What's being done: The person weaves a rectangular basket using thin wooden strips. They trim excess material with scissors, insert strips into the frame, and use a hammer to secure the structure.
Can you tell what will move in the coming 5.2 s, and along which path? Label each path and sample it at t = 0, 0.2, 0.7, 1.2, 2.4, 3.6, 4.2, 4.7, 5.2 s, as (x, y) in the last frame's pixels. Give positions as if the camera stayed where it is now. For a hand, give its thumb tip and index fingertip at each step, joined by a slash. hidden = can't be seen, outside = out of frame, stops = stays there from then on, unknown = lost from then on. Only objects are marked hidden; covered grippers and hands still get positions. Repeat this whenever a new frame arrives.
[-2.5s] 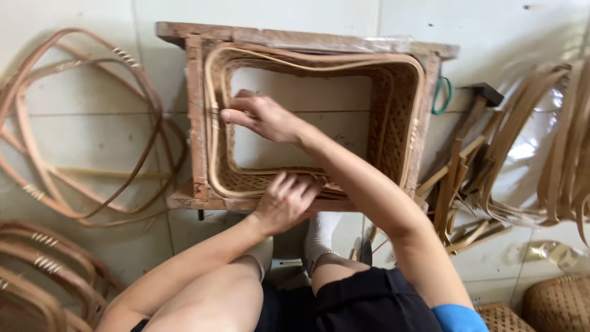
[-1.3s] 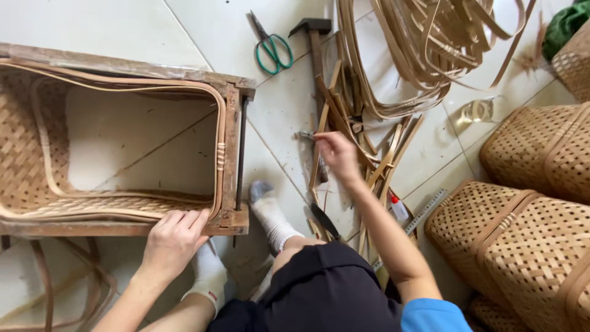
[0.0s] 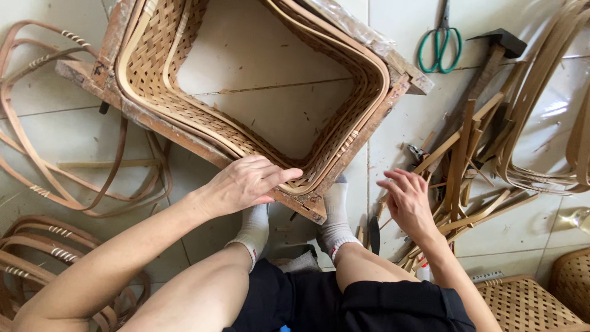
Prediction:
wooden frame holding a woven rectangular basket: (254, 88) (252, 86) (251, 84) (253, 84) (242, 78) (237, 101) stops
long thin bamboo strip: hidden hidden hidden hidden hidden (314, 158) (262, 116) (246, 89) (247, 80)
left hand: (272, 205)/(300, 168) (267, 193)/(286, 149) (238, 160)/(237, 150) (247, 161)/(242, 152) (274, 178)/(288, 151) (360, 179)/(367, 140) (313, 140)/(311, 125) (288, 116)/(293, 113) (288, 108)/(293, 113)
right hand: (390, 194)/(378, 183) (332, 192)/(321, 178) (279, 197)/(283, 179) (282, 197)/(283, 173) (355, 160)/(348, 151) outside outside (170, 4)/outside (213, 10)/(214, 1)

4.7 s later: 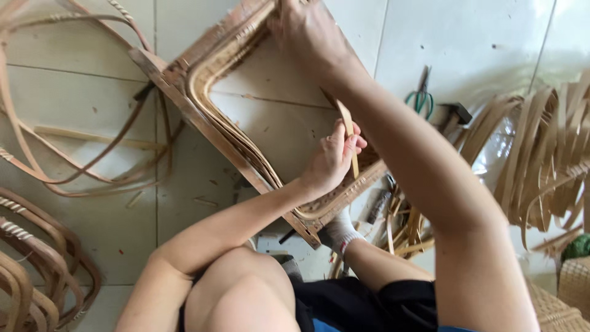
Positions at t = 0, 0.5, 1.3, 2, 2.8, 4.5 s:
wooden frame holding a woven rectangular basket: (277, 111) (277, 111) (277, 111) (288, 114) (303, 117) (276, 122)
long thin bamboo strip: (339, 106) (326, 98) (318, 93) (327, 66) stops
long thin bamboo strip: hidden hidden hidden hidden (436, 239) (331, 134)
left hand: (356, 134)/(356, 132) (345, 127)/(345, 132) (349, 129)/(345, 132) (343, 219)/(343, 195) (350, 223)/(348, 202) (338, 176)/(336, 163)
right hand: (279, 20)/(288, 9) (287, 31)/(288, 25) (393, 99)/(400, 78) (471, 163)/(468, 162) (442, 262)/(452, 252) (263, 55)/(264, 40)

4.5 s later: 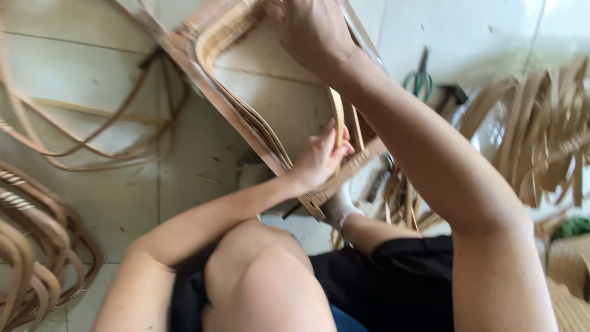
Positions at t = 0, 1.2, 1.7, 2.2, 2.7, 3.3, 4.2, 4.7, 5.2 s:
wooden frame holding a woven rectangular basket: (286, 83) (286, 83) (326, 96) (335, 90) (335, 68) (339, 90) (338, 85) stops
hammer with wooden handle: (447, 106) (447, 106) (447, 106) (447, 106) (447, 106) (527, 114) (437, 201) (446, 213) (467, 203)
long thin bamboo strip: (336, 106) (328, 99) (338, 86) stops
left hand: (346, 144)/(345, 130) (345, 141)/(334, 134) (337, 196)/(334, 181) (291, 165)/(322, 142) (326, 165)/(334, 131) (345, 174)/(358, 143) (345, 181)/(351, 153) (349, 183)/(351, 153) (343, 177)/(348, 151)
right hand: (278, 13)/outside (273, 37)/(268, 24) (446, 168)/(440, 164) (354, 198)/(349, 183) (443, 119)/(457, 108) (547, 99)/(548, 93) (429, 196)/(445, 180) (427, 205)/(444, 179) (439, 183)/(416, 152)

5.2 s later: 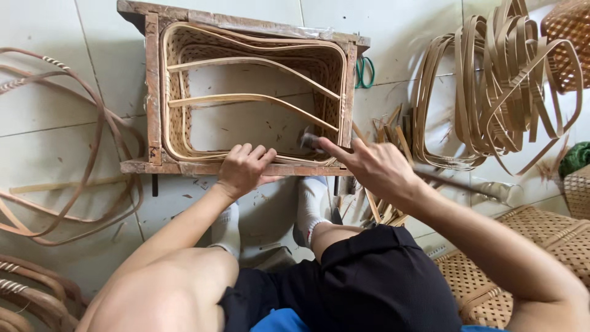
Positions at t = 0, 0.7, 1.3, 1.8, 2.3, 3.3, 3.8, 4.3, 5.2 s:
wooden frame holding a woven rectangular basket: (251, 92) (251, 92) (251, 92) (251, 92) (247, 96) (247, 93) (249, 87) (255, 88) (259, 74)
hammer with wooden handle: (387, 169) (374, 82) (232, 30) (236, 42) (295, 24) (373, 65) stops
short thin bamboo strip: hidden hidden hidden hidden hidden hidden (399, 124) (402, 99) (323, 107)
left hand: (277, 177)/(271, 152) (287, 56)/(267, 23) (267, 34)/(256, 36) (266, 37)/(254, 34) (280, 49)/(264, 23) (291, 171)/(291, 142) (291, 170)/(291, 139) (290, 170)/(291, 144) (295, 87)/(292, 65)
right hand: (357, 158)/(320, 136) (363, 88)/(367, 58) (220, 20)/outside (213, 33)/(161, 4) (310, 38)/(291, 12) (362, 127)/(365, 120) (378, 128)/(384, 127) (424, 34)/(410, 41) (313, 42)/(313, 49)

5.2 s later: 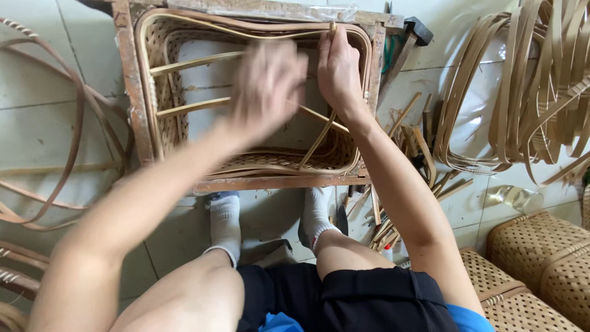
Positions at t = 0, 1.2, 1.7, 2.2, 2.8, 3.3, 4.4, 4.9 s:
short thin bamboo strip: hidden hidden hidden hidden hidden (430, 83) (311, 109) (313, 103)
left hand: (299, 97)/(297, 71) (288, 32)/(281, 19) (257, 192)/(255, 160) (259, 191)/(257, 165) (265, 187)/(260, 161) (268, 187)/(264, 162) (273, 25)/(272, 17) (267, 19)/(265, 18)
right hand: (326, 36)/(326, 43) (314, 42)/(321, 42) (275, 190)/(268, 156) (277, 193)/(266, 165) (422, 119)/(437, 110) (457, 36)/(449, 30) (295, 41)/(307, 37) (292, 58)/(302, 39)

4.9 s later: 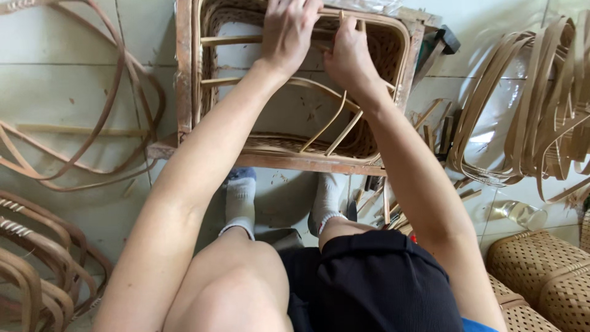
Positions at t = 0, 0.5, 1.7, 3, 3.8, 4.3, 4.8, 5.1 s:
wooden frame holding a woven rectangular basket: (295, 78) (295, 78) (295, 78) (295, 78) (290, 99) (301, 95) (308, 90) (297, 88)
short thin bamboo strip: (344, 97) (344, 102) (329, 111) (340, 106) stops
short brown bamboo strip: hidden hidden hidden hidden (435, 127) (434, 124) (518, 92) (323, 95)
left hand: (317, 9)/(315, 7) (309, 13)/(310, 3) (288, 23)/(287, 13) (284, 27)/(287, 15) (262, 35)/(266, 26) (265, 38)/(273, 27) (291, 21)/(294, 12) (290, 13)/(285, 11)
right hand: (329, 50)/(342, 32) (328, 58)/(343, 35) (338, 67)/(347, 29) (315, 29)/outside (472, 164)/(475, 155) (425, 139)/(428, 141) (525, 75)/(514, 71) (345, 2)/(329, 4)

